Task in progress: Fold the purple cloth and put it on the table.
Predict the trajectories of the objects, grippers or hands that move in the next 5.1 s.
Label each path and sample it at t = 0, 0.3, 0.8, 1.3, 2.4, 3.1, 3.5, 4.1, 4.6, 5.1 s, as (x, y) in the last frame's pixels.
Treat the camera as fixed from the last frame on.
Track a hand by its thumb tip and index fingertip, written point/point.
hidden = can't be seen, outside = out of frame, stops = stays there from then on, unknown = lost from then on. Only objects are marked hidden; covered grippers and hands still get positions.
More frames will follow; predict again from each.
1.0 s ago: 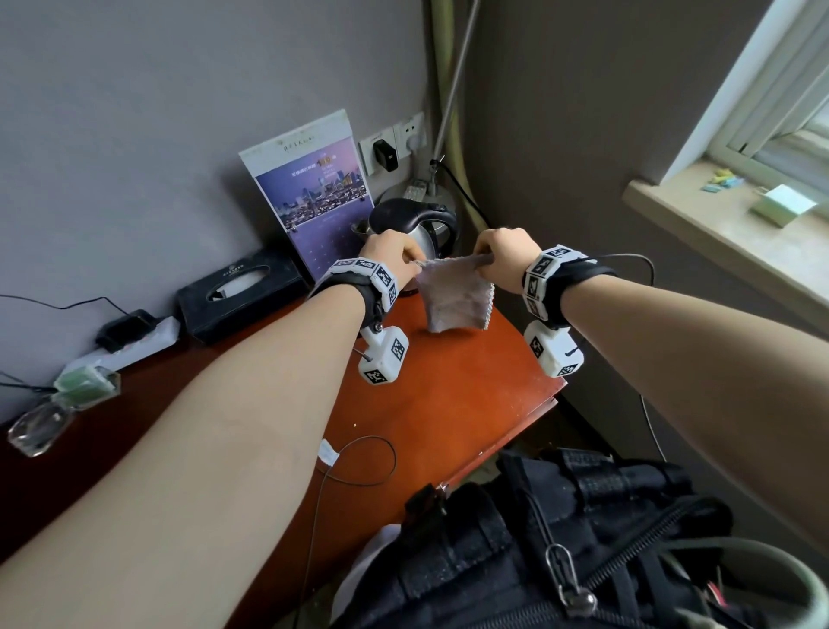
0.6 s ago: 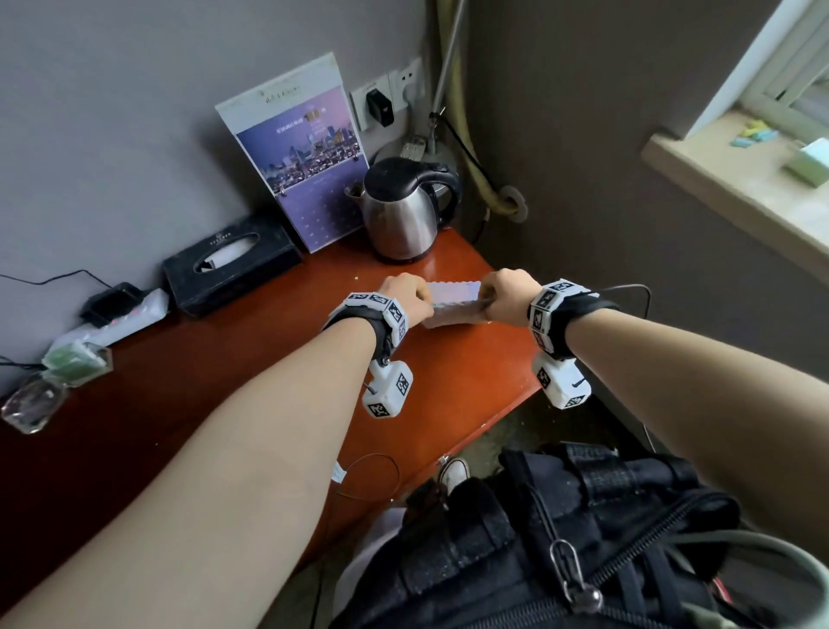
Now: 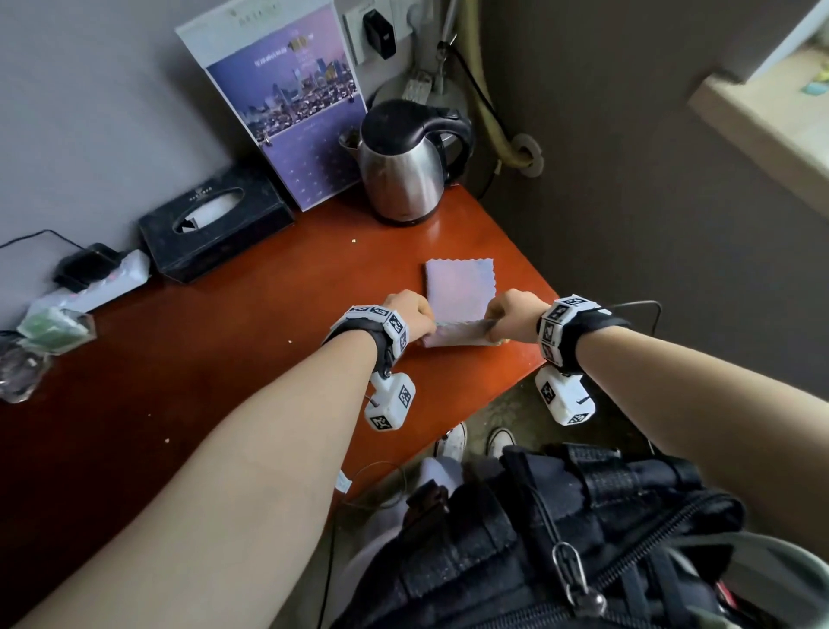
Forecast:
purple cloth: (460, 303) (460, 299) (462, 290) (462, 288) (466, 285) (486, 207) (478, 245) (377, 424) (197, 591) outside
left hand: (426, 329)/(433, 326) (421, 303)/(430, 303) (431, 267)/(432, 264) (427, 261)/(430, 256) (459, 253)/(456, 242) (472, 171)/(465, 189) (456, 198)/(453, 209) (356, 382)/(342, 388) (192, 536)/(189, 516) outside
right hand: (494, 334)/(488, 324) (489, 303)/(485, 293) (494, 269)/(486, 266) (489, 267)/(489, 264) (468, 261)/(466, 255) (497, 201)/(496, 187) (497, 243)/(502, 234) (414, 441)/(416, 398) (198, 590)/(190, 606) outside

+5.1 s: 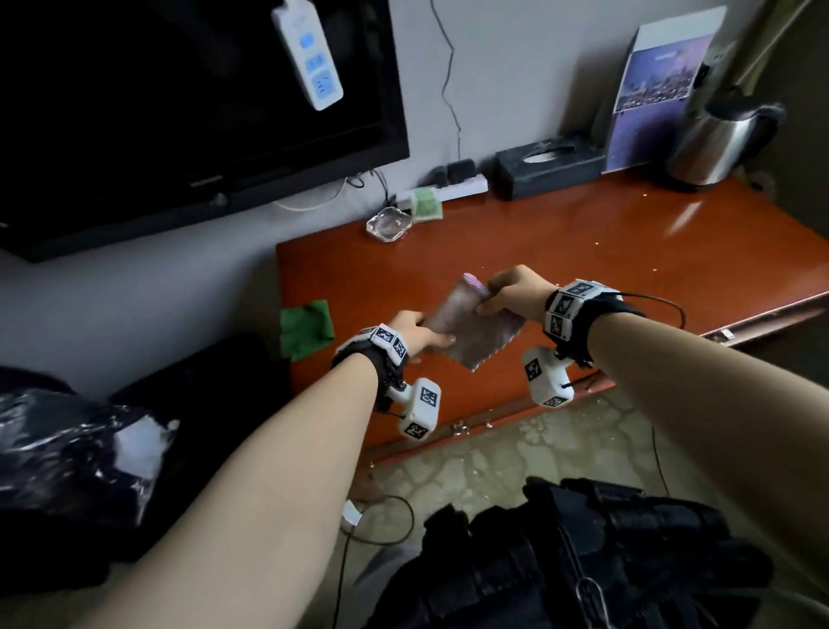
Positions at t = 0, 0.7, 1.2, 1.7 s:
purple cloth: (473, 323) (330, 386) (316, 383) (315, 384)
left hand: (453, 341)/(436, 329) (309, 380)/(308, 387) (281, 366)/(288, 387) (276, 366)/(287, 391)
right hand: (485, 316)/(490, 309) (351, 380)/(353, 364) (333, 377)/(337, 366) (338, 370)/(339, 374)

